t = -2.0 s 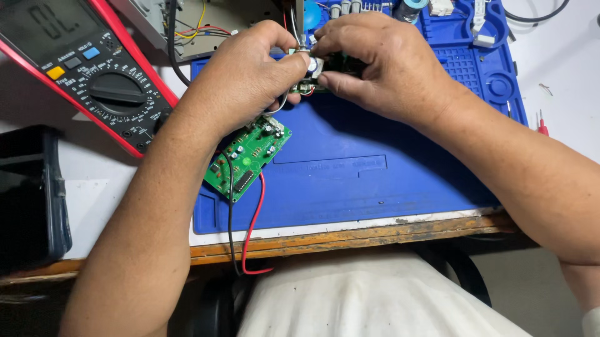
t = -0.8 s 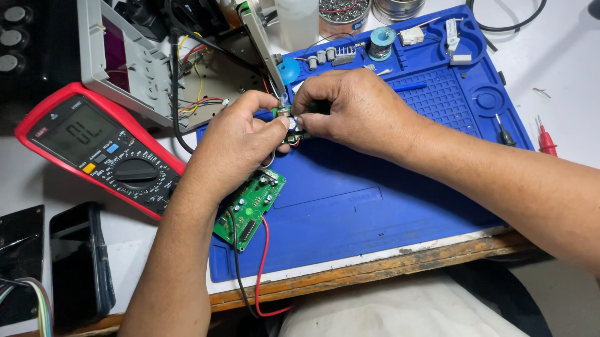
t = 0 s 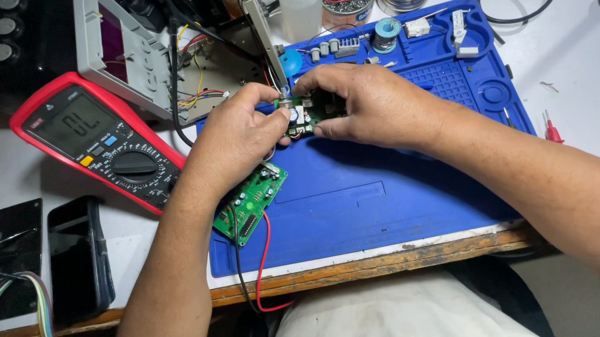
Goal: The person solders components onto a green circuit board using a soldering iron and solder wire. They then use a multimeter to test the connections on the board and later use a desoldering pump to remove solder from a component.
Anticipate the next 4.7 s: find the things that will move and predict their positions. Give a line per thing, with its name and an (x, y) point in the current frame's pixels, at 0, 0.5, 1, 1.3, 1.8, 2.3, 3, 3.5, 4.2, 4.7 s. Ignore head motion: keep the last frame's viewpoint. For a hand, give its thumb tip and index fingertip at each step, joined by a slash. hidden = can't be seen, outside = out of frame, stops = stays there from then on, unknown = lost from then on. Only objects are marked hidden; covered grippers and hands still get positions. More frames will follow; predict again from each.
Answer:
green circuit board with metal knob shafts: (309, 116) (310, 109) (310, 107) (310, 107) (311, 109) (311, 108) (306, 111) (308, 111) (325, 117) (325, 117)
ribbon cable with white connector: (298, 115) (297, 111) (297, 109) (296, 110) (297, 111) (298, 110) (292, 109) (287, 94) (308, 92) (310, 99)
left hand: (289, 117)/(286, 111) (292, 131)/(294, 107) (293, 126)/(294, 104) (293, 126)/(292, 109) (291, 124)/(290, 111) (291, 123)/(293, 108) (290, 124)/(288, 108) (287, 102)/(285, 99) (308, 100)/(309, 97) (313, 106)/(315, 102)
right hand: (322, 141)/(298, 99) (320, 135)/(304, 90) (320, 130)/(306, 94) (318, 130)/(308, 96) (315, 127)/(308, 96) (315, 126)/(308, 98) (311, 134)/(297, 93) (307, 121)/(302, 92) (318, 107)/(325, 96) (317, 112)/(323, 97)

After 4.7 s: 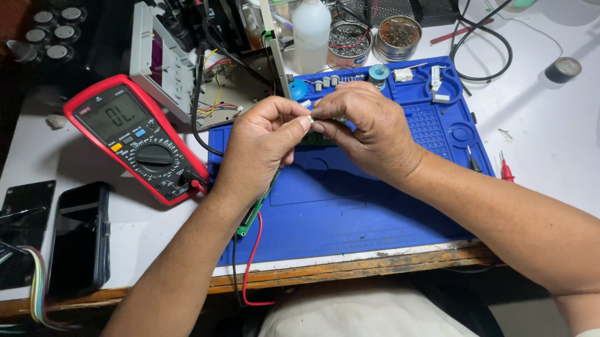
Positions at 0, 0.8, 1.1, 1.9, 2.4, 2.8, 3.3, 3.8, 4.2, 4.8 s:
ribbon cable with white connector: (307, 120) (309, 118) (307, 115) (294, 125) (293, 132) stops
left hand: (310, 126)/(311, 123) (309, 125)/(309, 120) (304, 124)/(306, 115) (292, 136)/(295, 120) (286, 138)/(286, 127) (285, 135)/(284, 132) (286, 136)/(286, 132) (292, 135)/(289, 123) (289, 138)/(289, 131) (296, 137)/(294, 136)
right hand: (312, 131)/(318, 119) (313, 133)/(315, 117) (318, 128)/(320, 108) (321, 158)/(323, 107) (323, 153)/(320, 111) (323, 153)/(320, 111) (324, 155)/(321, 112) (326, 151)/(323, 112) (326, 150)/(324, 114) (324, 150)/(324, 117)

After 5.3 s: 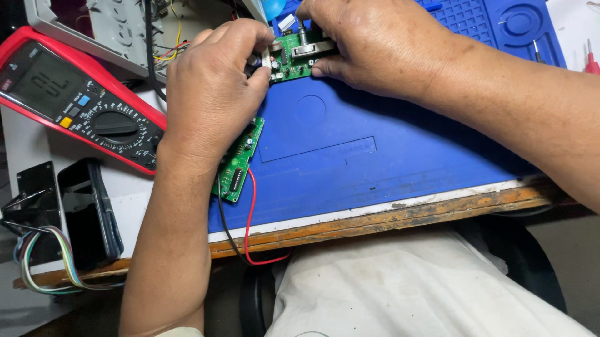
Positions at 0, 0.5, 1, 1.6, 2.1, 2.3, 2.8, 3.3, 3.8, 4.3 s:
left hand: (263, 77)/(268, 47) (258, 73)/(261, 58) (259, 70)/(254, 64) (271, 74)/(264, 46) (271, 76)/(261, 53) (269, 78)/(261, 55) (265, 75)/(257, 62) (269, 75)/(257, 58) (271, 84)/(259, 75) (270, 78)/(259, 72)
right hand: (316, 79)/(307, 30) (321, 82)/(303, 28) (320, 81)/(299, 25) (327, 75)/(315, 25) (332, 72)/(319, 24) (330, 73)/(320, 28) (331, 69)/(320, 28) (328, 67)/(318, 26) (319, 78)/(315, 43) (318, 78)/(312, 38)

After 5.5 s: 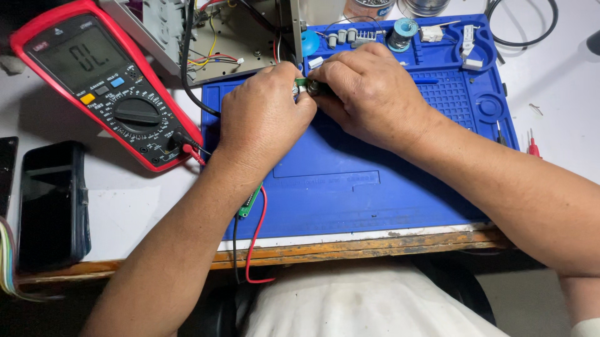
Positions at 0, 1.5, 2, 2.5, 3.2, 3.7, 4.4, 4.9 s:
green circuit board with metal knob shafts: (306, 87) (332, 108) (337, 118) stops
left hand: (300, 103)/(291, 98) (320, 153)/(300, 124) (316, 158)/(312, 118) (321, 156)/(319, 103) (327, 166)/(323, 106) (325, 157)/(333, 106) (259, 237)/(262, 196) (235, 262)/(232, 227)
right hand: (313, 100)/(317, 84) (380, 120)/(365, 71) (449, 54)/(433, 14) (498, 73)/(487, 29) (353, 153)/(344, 102) (353, 152)/(341, 101) outside outside

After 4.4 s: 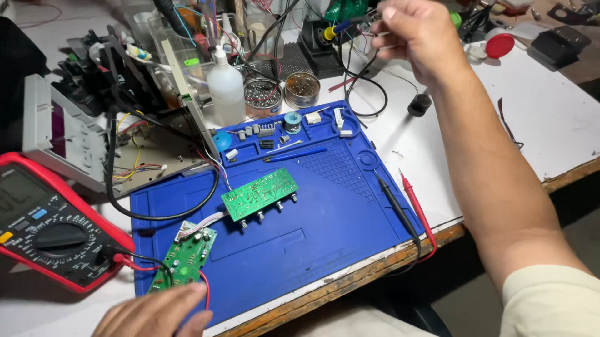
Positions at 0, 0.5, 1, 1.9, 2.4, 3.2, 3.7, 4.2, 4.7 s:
blue and yellow soldering iron: (336, 30) (319, 37) (323, 53) (313, 64) (295, 61) (312, 52) (385, 46) (314, 120) (320, 163)
light blue spool of solder wire: (292, 123) (292, 123) (292, 123) (292, 123) (292, 123) (296, 125) (293, 122) (275, 168) (217, 214)
left hand: (210, 335)/(207, 289) outside/(179, 334) outside outside/(239, 330) outside/(273, 324) (300, 140)/(283, 138) (305, 142)/(298, 115) (301, 187)/(301, 174) (230, 215)/(231, 219)
right hand: (384, 20)/(381, 20) (323, 28)/(322, 36) (335, 34)/(336, 56) (318, 47)/(326, 70) (301, 40)/(308, 65) (332, 44)/(327, 56) (396, 55)/(387, 50) (313, 161)/(324, 160) (339, 199)/(328, 167)

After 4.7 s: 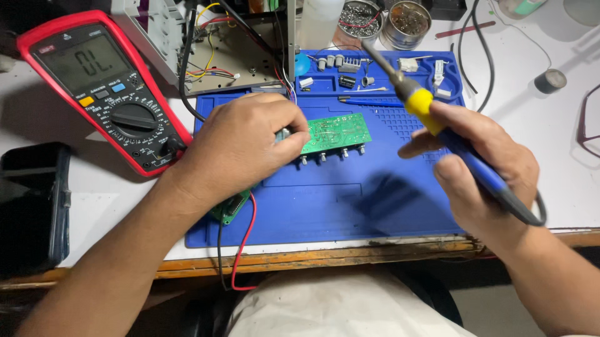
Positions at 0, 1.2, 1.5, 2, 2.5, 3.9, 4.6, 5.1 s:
blue and yellow soldering iron: (427, 110) (391, 172) (391, 172) (390, 171) (389, 172) (383, 179) stops
left hand: (299, 140)/(298, 145) (279, 144)/(274, 155) (280, 145)/(274, 157) (280, 147)/(275, 155) (289, 151)/(283, 156) (300, 150)/(295, 155) (291, 146)/(291, 149) (298, 150)/(297, 153)
right hand: (438, 161)/(434, 119) (426, 188)/(414, 172) (426, 188)/(414, 173) (423, 188)/(412, 173) (422, 189)/(412, 173) (409, 203)/(405, 184) stops

